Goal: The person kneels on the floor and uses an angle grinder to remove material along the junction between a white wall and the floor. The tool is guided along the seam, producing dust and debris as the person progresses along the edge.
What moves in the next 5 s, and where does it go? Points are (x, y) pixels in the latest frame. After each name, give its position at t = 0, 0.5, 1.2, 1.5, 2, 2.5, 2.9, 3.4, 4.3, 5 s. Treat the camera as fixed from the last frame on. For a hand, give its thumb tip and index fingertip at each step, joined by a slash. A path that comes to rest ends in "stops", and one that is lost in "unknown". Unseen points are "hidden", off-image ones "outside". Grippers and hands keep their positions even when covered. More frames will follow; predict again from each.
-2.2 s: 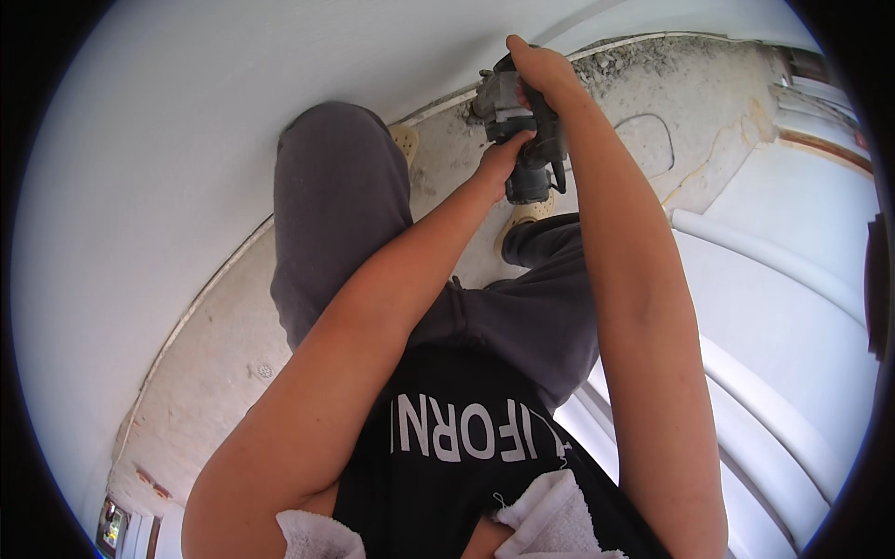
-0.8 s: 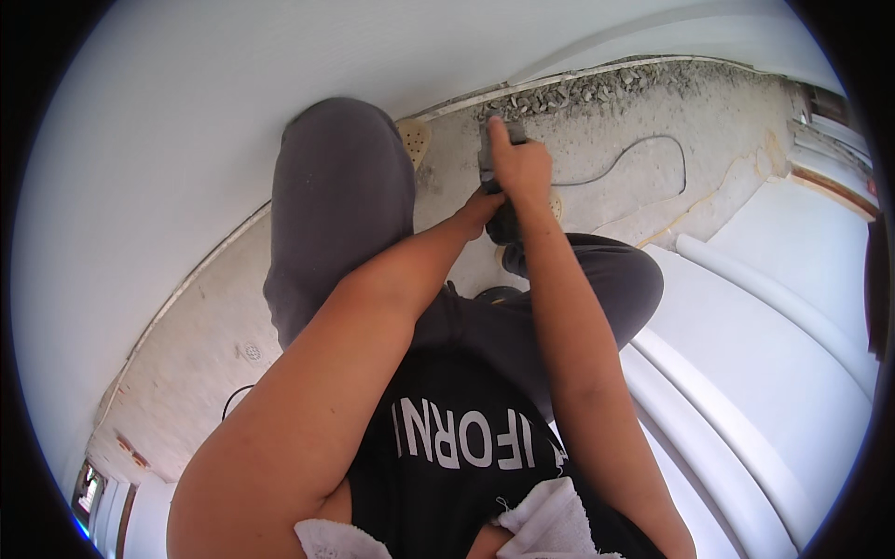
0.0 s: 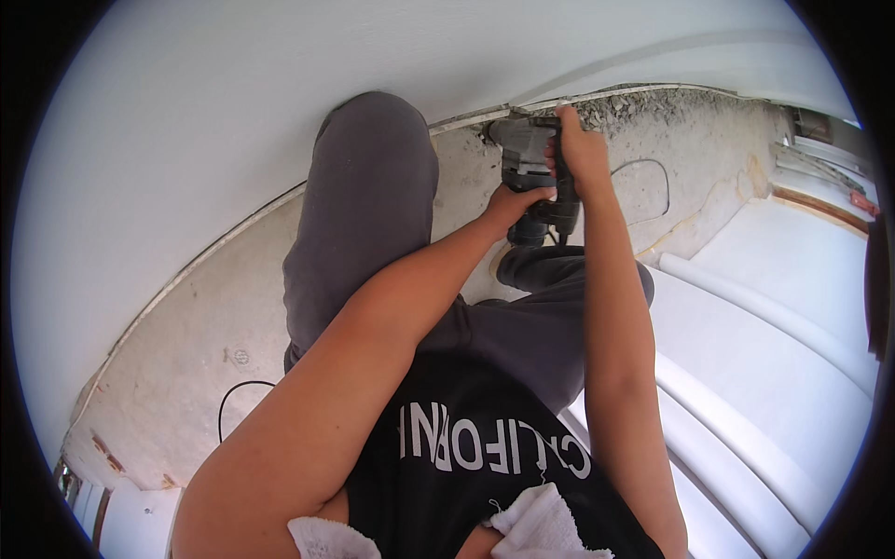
gray and black corded rotary hammer: (534, 170) (530, 151) (515, 153) (488, 142) (487, 173) (479, 172) (479, 173) (480, 174) (478, 173) (549, 184)
left hand: (551, 190)/(545, 183) (547, 161)/(543, 161) (527, 159)/(527, 158) (508, 183)/(514, 186) (482, 164)/(495, 171) (480, 163)/(496, 172) (479, 158)/(499, 167) (482, 161)/(501, 169) (483, 162)/(502, 168) (558, 203)/(552, 193)
right hand: (559, 108)/(551, 145) (540, 72)/(536, 117) (506, 80)/(512, 117) (485, 109)/(496, 139) (426, 106)/(433, 123) (409, 115)/(416, 123) (415, 120)/(414, 122) (409, 123)/(407, 123) (404, 130)/(405, 132) (584, 116)/(570, 153)

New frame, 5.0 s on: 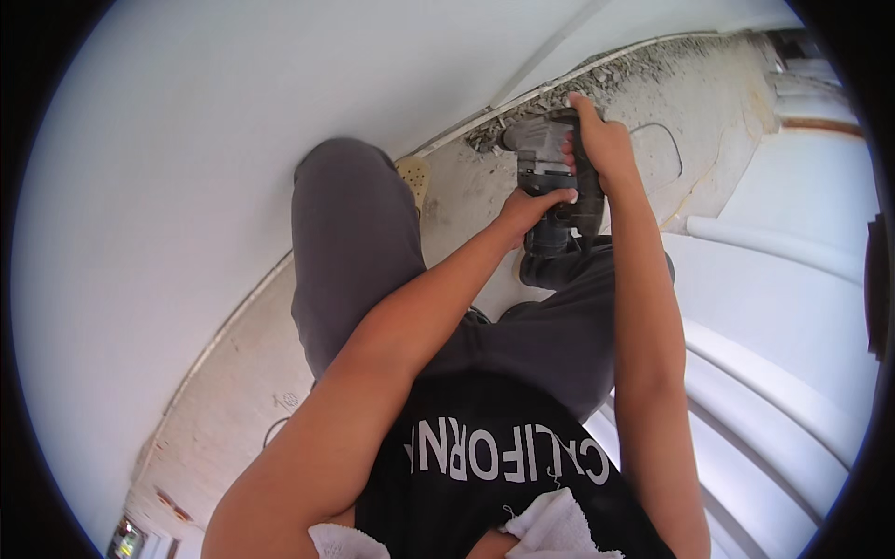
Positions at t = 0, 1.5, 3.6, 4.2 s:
gray and black corded rotary hammer: (551, 175) (538, 180) (511, 190) (531, 154)
left hand: (566, 192)/(559, 182) (554, 198)/(549, 195) (523, 198)/(520, 194) (544, 164)/(544, 166)
right hand: (566, 96)/(564, 138) (548, 113)/(545, 143) (516, 127)/(525, 156) (520, 77)/(529, 117)

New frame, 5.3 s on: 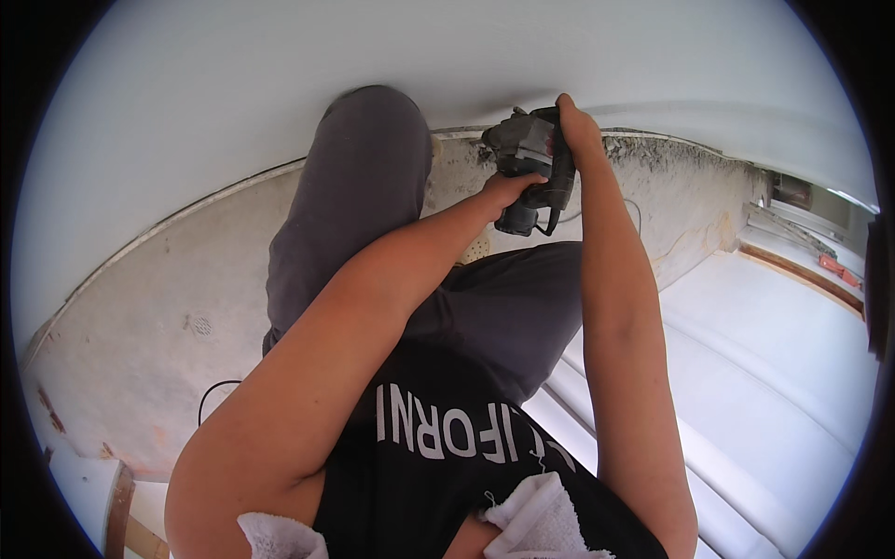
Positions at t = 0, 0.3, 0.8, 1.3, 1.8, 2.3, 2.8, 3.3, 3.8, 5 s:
gray and black corded rotary hammer: (529, 162) (522, 162) (510, 173) (542, 188) (533, 208) (536, 204) (526, 211) (528, 175) (524, 176) (531, 203)
left hand: (544, 179)/(534, 179) (532, 172)/(529, 178) (515, 184)/(516, 190) (552, 211)/(545, 200) (536, 231)/(528, 221) (535, 230)/(530, 215) (525, 232)/(517, 218) (529, 184)/(525, 191) (525, 180)/(522, 189) (549, 227)/(539, 217)
right hand: (562, 97)/(554, 121) (546, 93)/(540, 115) (520, 110)/(528, 132) (589, 133)/(570, 162) (590, 167)/(564, 186) (592, 170)/(567, 187) (589, 192)/(563, 200) (580, 130)/(562, 143) (573, 124)/(553, 140) (590, 155)/(561, 182)

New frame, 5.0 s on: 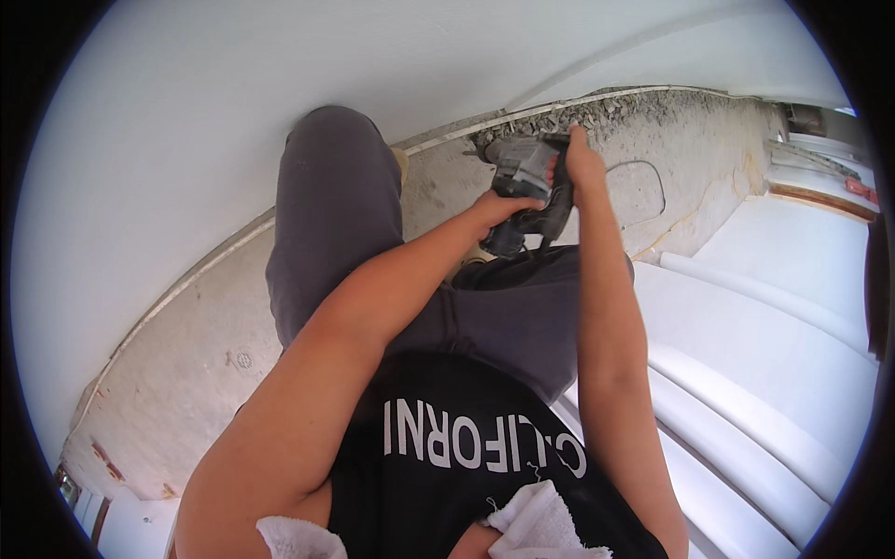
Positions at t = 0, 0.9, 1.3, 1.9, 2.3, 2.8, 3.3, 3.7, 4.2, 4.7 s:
gray and black corded rotary hammer: (529, 183) (528, 160) (531, 158) (525, 156) (524, 158) (524, 161) (524, 169) (521, 177) (504, 188) (499, 193)
left hand: (551, 204)/(542, 195) (536, 168)/(538, 176) (546, 161)/(538, 174) (541, 162)/(534, 171) (540, 161)/(535, 169) (540, 167)/(536, 171) (541, 175)/(533, 176) (537, 188)/(529, 186) (520, 203)/(513, 200) (513, 215)/(505, 209)
right hand: (576, 119)/(554, 154) (542, 81)/(538, 112) (554, 83)/(545, 112) (538, 82)/(539, 110) (537, 80)/(535, 110) (542, 88)/(535, 123) (546, 98)/(536, 135) (542, 111)/(533, 150) (513, 125)/(516, 167) (514, 142)/(515, 180)

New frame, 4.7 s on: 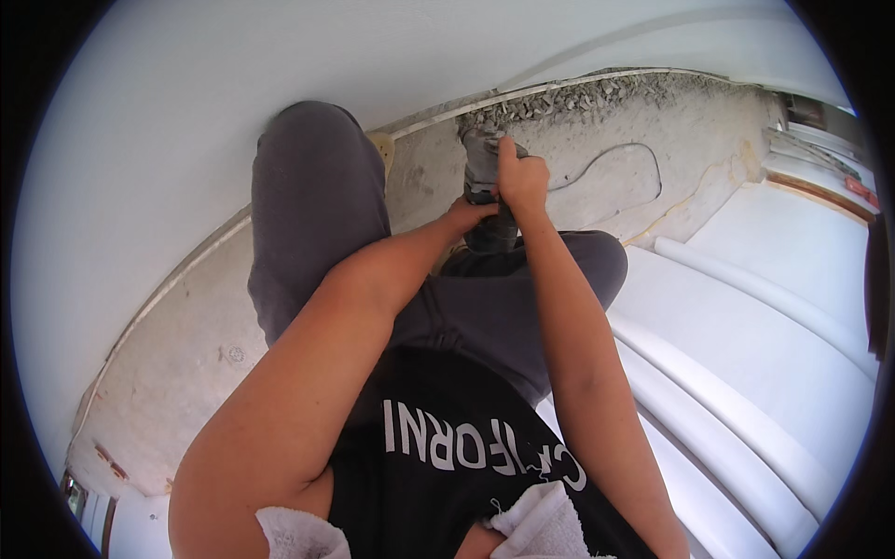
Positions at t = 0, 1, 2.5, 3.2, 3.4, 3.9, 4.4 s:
gray and black corded rotary hammer: (485, 186) (519, 148) (511, 167) (508, 153) (522, 158) (534, 145) (528, 147)
left hand: (500, 207)/(492, 198) (528, 161)/(523, 167) (529, 182)/(523, 171) (524, 165)/(519, 158) (541, 177)/(532, 162) (544, 159)/(532, 161) (538, 158)/(527, 157)
right hand: (501, 137)/(502, 174) (537, 74)/(534, 111) (533, 97)/(525, 141) (521, 76)/(518, 115) (558, 83)/(546, 117) (583, 81)/(563, 104) (574, 82)/(557, 105)

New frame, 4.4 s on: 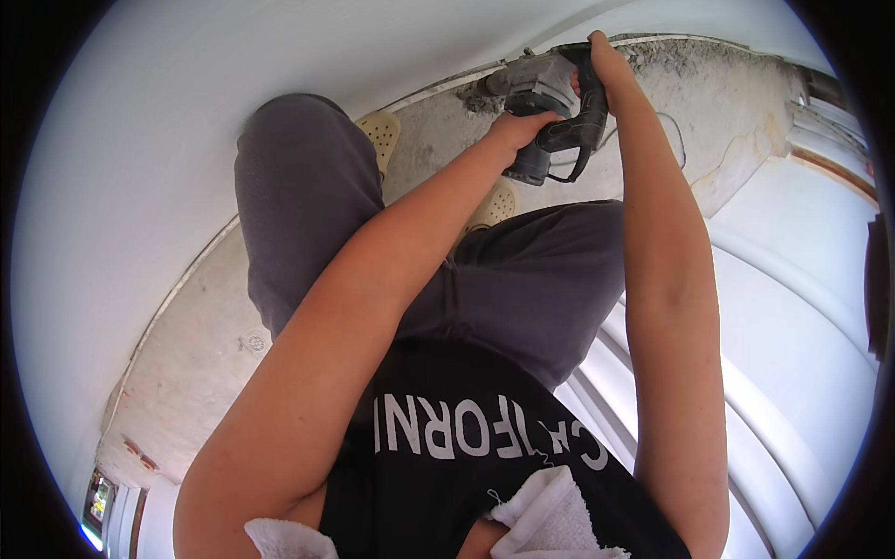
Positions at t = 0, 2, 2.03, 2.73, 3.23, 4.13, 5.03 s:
gray and black corded rotary hammer: (548, 108) (464, 128) (464, 127) (555, 137) (558, 120) (548, 107) (530, 123)
left hand: (560, 118)/(548, 121) (464, 130)/(482, 145) (463, 130)/(482, 145) (566, 156)/(555, 148) (570, 128)/(562, 139) (559, 112)/(562, 125) (538, 128)/(535, 133)
right hand: (589, 37)/(575, 62) (374, 86)/(396, 104) (373, 88)/(395, 105) (598, 67)/(589, 102) (588, 18)/(576, 62) (546, 23)/(550, 50) (537, 49)/(537, 67)

